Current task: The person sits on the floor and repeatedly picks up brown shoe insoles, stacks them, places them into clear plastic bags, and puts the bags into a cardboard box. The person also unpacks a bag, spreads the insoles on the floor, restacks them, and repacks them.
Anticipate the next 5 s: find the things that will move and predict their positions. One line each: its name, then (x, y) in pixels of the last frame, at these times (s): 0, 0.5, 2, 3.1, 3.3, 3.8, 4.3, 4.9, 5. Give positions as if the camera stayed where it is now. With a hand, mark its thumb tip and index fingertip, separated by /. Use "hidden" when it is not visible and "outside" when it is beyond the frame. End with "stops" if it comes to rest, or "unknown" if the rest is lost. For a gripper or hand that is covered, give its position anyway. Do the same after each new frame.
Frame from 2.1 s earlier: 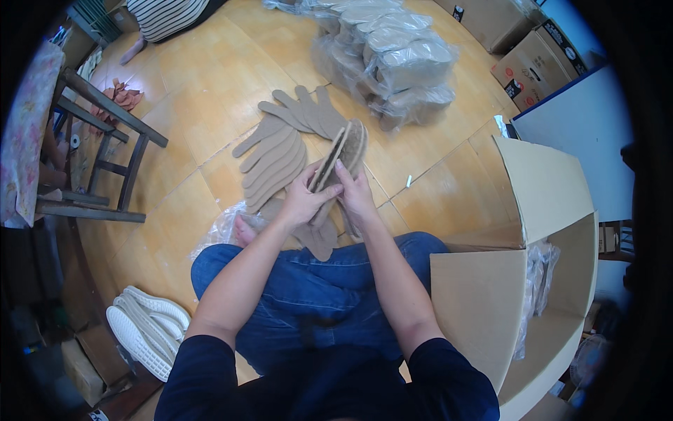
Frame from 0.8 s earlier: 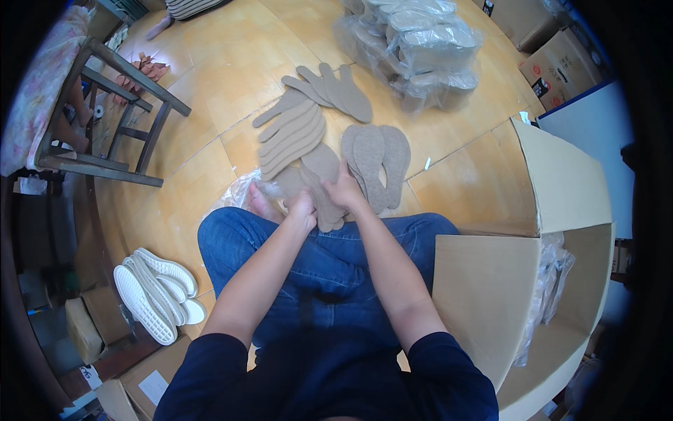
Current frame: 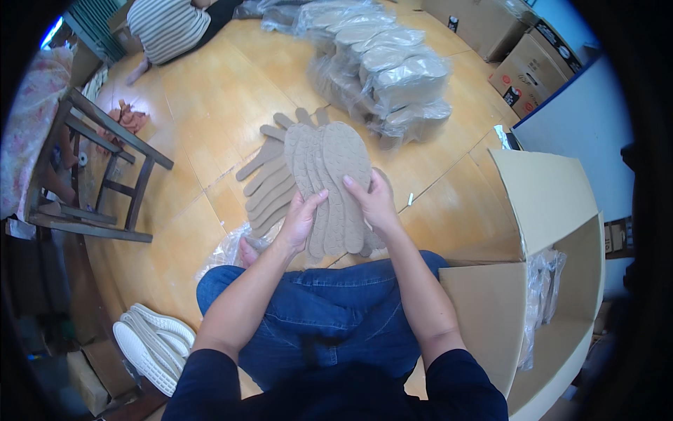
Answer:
stack of brown insoles: (298, 119) (298, 119) (298, 119) (231, 132) (232, 138) (238, 115) (264, 172) (358, 198) (359, 208)
small bunch of brown insoles: (329, 184) (333, 159) (335, 215) hidden hidden (326, 221) stops
left hand: (324, 190)/(325, 175) (312, 182)/(323, 171) (323, 205)/(313, 199) (323, 172)/(314, 155) (319, 170)/(310, 153) (282, 165)/(295, 162) (268, 143)/(306, 138) (332, 179)/(318, 166) (324, 186)/(302, 164)
right hand: (348, 176)/(348, 167) (355, 177)/(349, 168) (366, 199)/(376, 193) (276, 145)/(256, 134) (273, 157)/(258, 130) (281, 124)/(273, 110) (320, 141)/(306, 115) (368, 195)/(374, 189) (368, 205)/(381, 199)

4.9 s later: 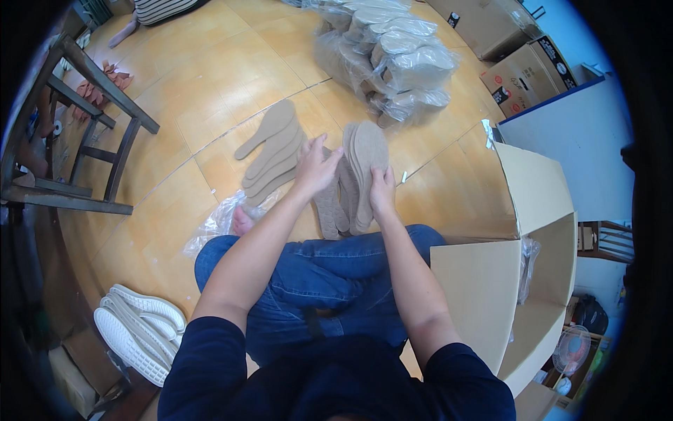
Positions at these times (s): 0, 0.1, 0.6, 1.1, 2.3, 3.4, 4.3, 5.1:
stack of brown insoles: (365, 171) (361, 181) (355, 181) (355, 181) (346, 181) (359, 178) (351, 167) (357, 176)
stack of brown insoles: (273, 153) (273, 153) (279, 137) (280, 129) (320, 179) (305, 178) (289, 187) (289, 187)
left hand: (338, 151)/(321, 137) (327, 157)/(304, 134) (281, 174)/(265, 132) (275, 137)/(270, 133) (326, 181)/(311, 175) (307, 197)/(295, 158) (315, 136)/(300, 117) (318, 153)/(310, 147)
right hand: (368, 170)/(372, 165) (365, 180)/(375, 174) (363, 175)/(376, 172) (359, 169)/(375, 165) (341, 172)/(354, 177) (343, 186)/(368, 162) (336, 180)/(364, 159) (349, 190)/(359, 160)

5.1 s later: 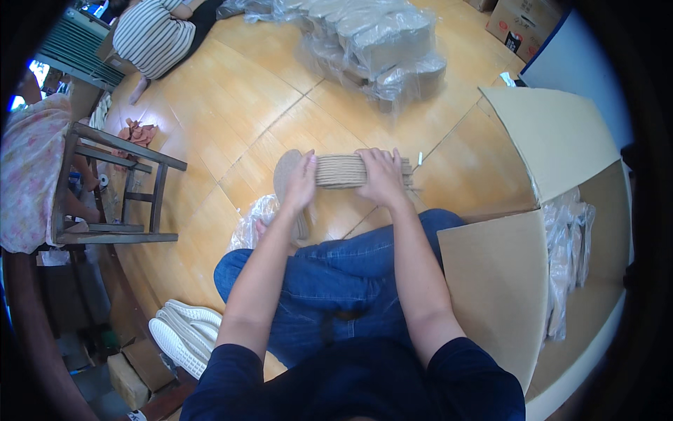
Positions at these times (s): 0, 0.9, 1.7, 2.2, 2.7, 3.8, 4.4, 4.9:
stack of brown insoles: (355, 171) (361, 182) (355, 177) (309, 122) (397, 143) (340, 200) (318, 208) (322, 212)
left hand: (313, 156)/(312, 152) (332, 173)/(315, 167) (332, 165)/(321, 157) (309, 177)/(312, 168) (343, 195)/(350, 170) (320, 215)/(339, 161) (295, 221)/(321, 175) (299, 219)/(322, 173)
right hand: (358, 185)/(360, 153) (382, 165)/(395, 166) (353, 195)/(359, 160) (294, 125)/(318, 96) (408, 139)/(375, 112) (345, 171)/(339, 164) (385, 125)/(381, 86) (358, 159)/(359, 110)

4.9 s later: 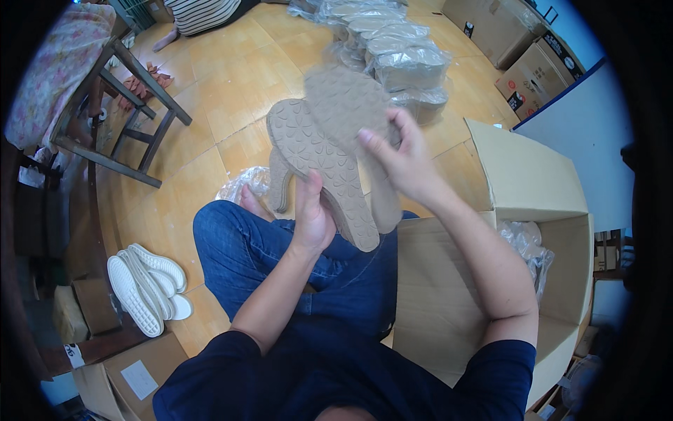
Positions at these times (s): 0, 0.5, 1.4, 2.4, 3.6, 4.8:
stack of brown insoles: (321, 172) (328, 169) (330, 164) (318, 168) (321, 164) (385, 141)
left hand: (305, 168)/(327, 145) (321, 175)/(328, 148) (328, 177)/(322, 146) (307, 170)/(330, 145) (327, 178)/(321, 149) (330, 178)/(322, 148)
right hand: (362, 137)/(371, 106) (345, 168)/(353, 146) (382, 131)/(365, 119) (386, 122)/(376, 107) (363, 143)/(353, 132) (388, 121)/(405, 81)

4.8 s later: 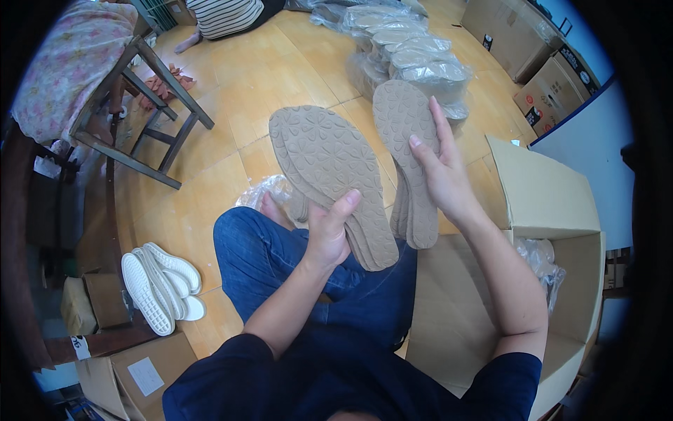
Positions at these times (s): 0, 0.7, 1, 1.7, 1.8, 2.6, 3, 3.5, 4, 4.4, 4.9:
stack of brown insoles: (410, 158) (404, 169) (427, 180) (414, 163) (417, 170) (416, 174) (424, 163) (422, 158) (417, 173) (420, 163) (422, 149)
single brown insole: hidden (359, 209) (362, 262) (340, 278) stops
single patterned brown insole: hidden hidden hidden hidden hidden hidden hidden hidden (309, 135) (303, 132) (325, 156)
left hand: (356, 193)/(350, 162) (362, 221)/(356, 191) (352, 252)/(346, 235) (329, 194)/(337, 166) (351, 189)/(348, 159) (367, 178)/(363, 149) (341, 171)/(351, 146) (330, 165)/(362, 152) (352, 152)/(350, 129) (350, 154)/(347, 128) (285, 161)/(343, 135)
right hand: (414, 138)/(431, 99) (414, 137)/(429, 100) (417, 136)/(434, 99) (404, 148)/(418, 110) (403, 154)/(415, 115) (404, 147)/(420, 113) (411, 134)/(426, 110) (405, 139)/(427, 102) (409, 140)/(408, 116) (413, 134)/(407, 112) (438, 115)/(429, 103)

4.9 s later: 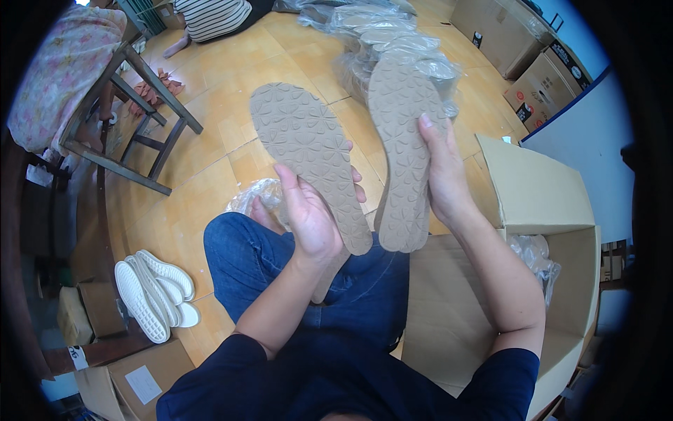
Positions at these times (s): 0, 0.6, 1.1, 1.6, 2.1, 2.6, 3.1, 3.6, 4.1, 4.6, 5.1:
stack of brown insoles: (405, 156) (393, 121) (373, 90) (356, 155) (365, 148) stops
single patterned brown insole: (311, 160) (390, 156) (389, 162) (441, 124) (432, 110) (413, 125) (392, 146) (341, 139) (328, 132) (305, 134) (333, 181)
white chalk piece: hidden hidden hidden (416, 169) (421, 166) (428, 164) (443, 161) (496, 148) (489, 225) (418, 133) hidden
left hand: (270, 166)/(329, 138) (345, 156)/(343, 133) (366, 155)/(398, 145) (348, 155)/(343, 156) (410, 190)/(407, 184) (400, 144)/(409, 141) (377, 137)/(400, 129) (338, 138)/(348, 118) (339, 149)/(344, 126) (299, 137)/(313, 117) (313, 156)/(339, 152)
right hand: (426, 115)/(417, 103) (413, 119)/(399, 108) (415, 126)/(396, 123) (467, 105)/(459, 100) (462, 107)/(462, 103) (442, 104)/(434, 111) (416, 109)/(404, 114) (429, 117)/(421, 113) (387, 166)/(395, 152) (411, 141)/(411, 132) (359, 184)/(366, 173)

